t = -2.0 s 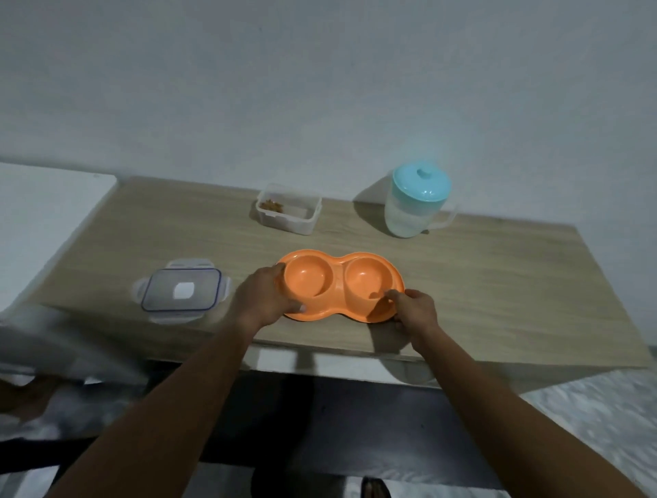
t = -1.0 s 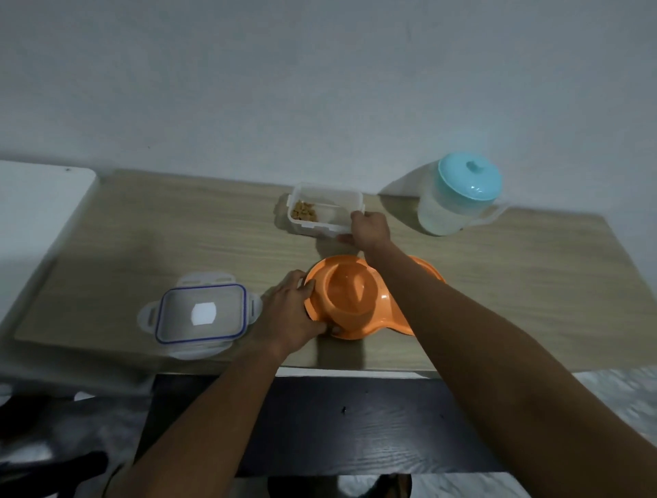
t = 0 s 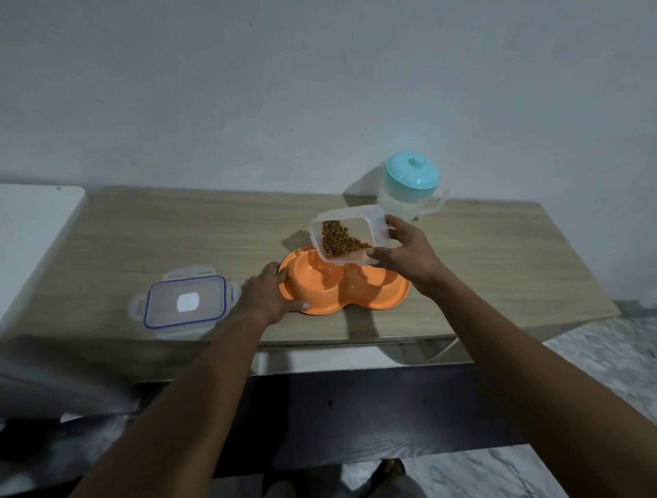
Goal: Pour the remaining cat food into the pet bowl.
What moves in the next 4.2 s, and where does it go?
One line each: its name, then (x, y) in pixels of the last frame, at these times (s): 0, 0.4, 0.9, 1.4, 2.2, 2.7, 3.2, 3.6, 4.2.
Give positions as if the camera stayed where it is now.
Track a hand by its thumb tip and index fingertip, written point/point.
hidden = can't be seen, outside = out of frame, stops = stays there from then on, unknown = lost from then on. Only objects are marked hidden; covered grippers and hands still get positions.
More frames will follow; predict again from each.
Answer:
orange double pet bowl: (344, 281) (344, 282) (345, 282) (344, 282) (344, 281) (344, 281) (346, 277) (346, 276) (368, 276)
clear plastic cat food box: (350, 235) (349, 238) (349, 233) (351, 234) (360, 234) (333, 221) (314, 212) stops
left hand: (312, 308)/(291, 267) (312, 309)/(290, 268) (312, 308)/(291, 269) (312, 309)/(290, 269) (312, 308)/(290, 268) (312, 308)/(288, 265) (312, 307)/(287, 264) (312, 307)/(286, 264) (367, 292)/(328, 260)
right hand: (369, 254)/(377, 221) (367, 258)/(374, 219) (366, 255)/(377, 215) (369, 254)/(380, 215) (378, 251)/(380, 239) (351, 226)/(355, 226) (336, 215)/(335, 215) (351, 220)/(354, 218) (411, 262)/(409, 258)

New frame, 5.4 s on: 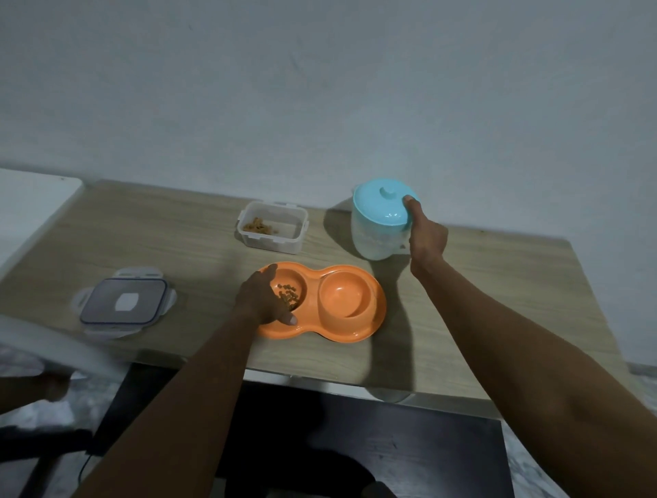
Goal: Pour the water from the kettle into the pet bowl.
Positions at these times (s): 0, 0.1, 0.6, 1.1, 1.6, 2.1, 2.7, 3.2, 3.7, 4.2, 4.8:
water pitcher with turquoise lid: (383, 219) (389, 225) (404, 267) (411, 295) (414, 299) (416, 296) (419, 294) (415, 289) (415, 274) (386, 228) (369, 219)
right hand: (405, 199)/(409, 217) (414, 206)/(416, 224) (424, 232)/(434, 263) (416, 257)/(442, 291) (419, 262)/(443, 295) (422, 258)/(442, 291) (424, 257)/(444, 288) (422, 252)/(450, 286) (433, 237)/(470, 269) (410, 202)/(413, 231) (406, 218)/(408, 233)

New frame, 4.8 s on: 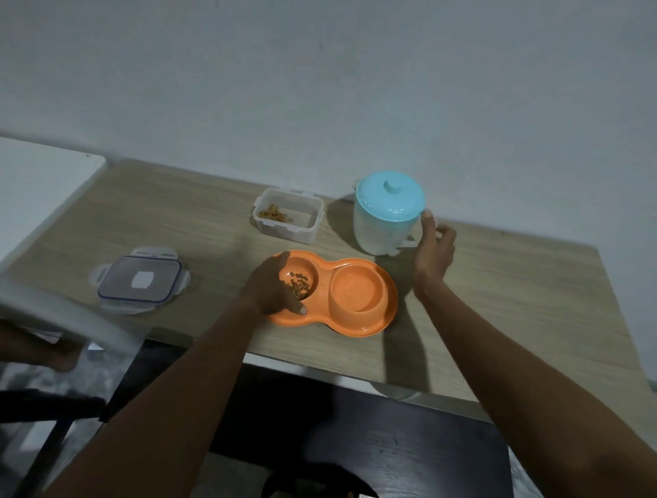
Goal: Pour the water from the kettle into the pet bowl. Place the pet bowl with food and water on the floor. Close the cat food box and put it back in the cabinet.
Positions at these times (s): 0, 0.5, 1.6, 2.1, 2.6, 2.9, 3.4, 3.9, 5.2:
orange double pet bowl: (328, 294) (327, 293) (612, 341) outside outside outside (578, 409) (574, 406) (593, 404)
left hand: (304, 313)/(285, 253) (271, 279)/(265, 269) (589, 348)/(551, 313) outside outside outside (567, 408)/(558, 398) (567, 403)/(554, 392) outside/(628, 426)
right hand: (426, 214)/(426, 229) (380, 297)/(381, 306) outside outside outside outside (617, 423)/(613, 421) (610, 414)/(613, 416) outside

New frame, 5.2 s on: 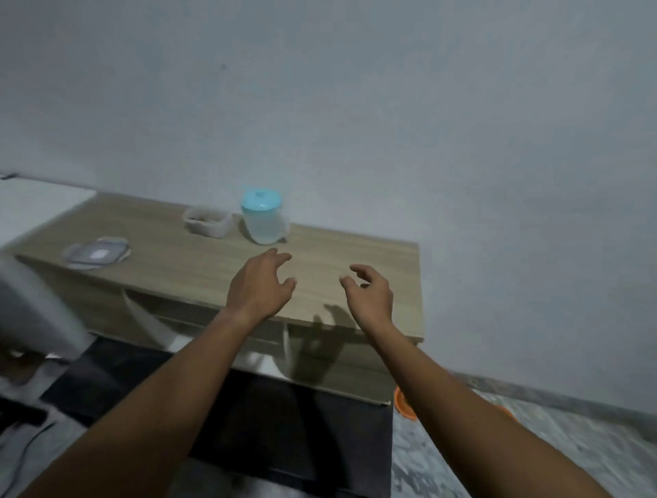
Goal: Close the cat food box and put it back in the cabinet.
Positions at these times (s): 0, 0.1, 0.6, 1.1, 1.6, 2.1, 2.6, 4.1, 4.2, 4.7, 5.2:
clear plastic cat food box: (207, 222) (207, 222) (207, 222) (207, 222) (207, 222) (207, 222) (207, 222) (205, 222) (205, 222) (181, 229) (156, 260)
clear box lid with blue seal: (97, 253) (97, 253) (97, 253) (97, 253) (99, 250) (170, 200) (205, 213) (208, 216) (208, 217) (184, 223) (159, 255)
left hand: (295, 278)/(289, 253) (241, 277)/(237, 253) (86, 257)/(88, 244) (63, 254)/(65, 247) (68, 244)/(66, 248) (142, 195)/(144, 193) (182, 207)/(183, 204) (183, 225)/(200, 199) (183, 227)/(200, 199) (168, 237)/(176, 216) (135, 273)/(144, 252)
right hand: (344, 275)/(349, 265) (295, 267)/(301, 258) (133, 256)/(147, 252) (110, 252)/(116, 255) (125, 252)/(119, 251) (191, 203)/(189, 202) (219, 215)/(227, 210) (200, 233)/(225, 207) (197, 232)/(223, 208) (173, 239)/(204, 214) (138, 277)/(182, 244)

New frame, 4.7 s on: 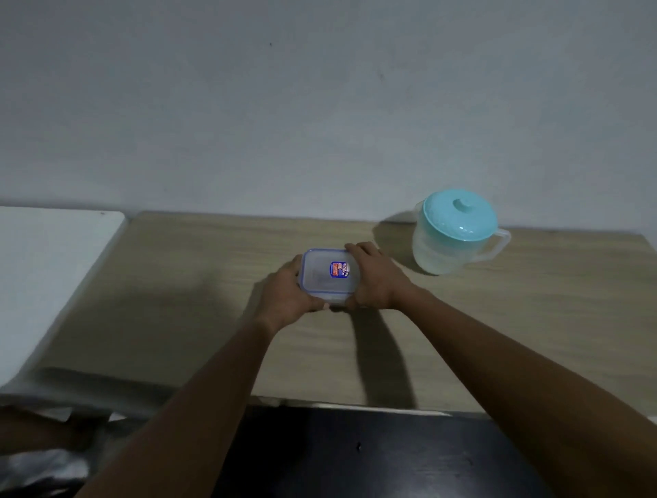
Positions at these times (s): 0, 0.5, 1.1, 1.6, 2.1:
clear plastic cat food box: (330, 281) (338, 365) outside (317, 429) (317, 385)
clear box lid with blue seal: (331, 271) (339, 361) outside (316, 429) (316, 383)
left hand: (330, 309)/(319, 264) (334, 410)/(316, 354) outside (303, 455)/(297, 435) (304, 403)/(300, 411)
right hand: (337, 310)/(349, 246) (337, 413)/(365, 323) outside (327, 456)/(342, 412) (329, 400)/(341, 374)

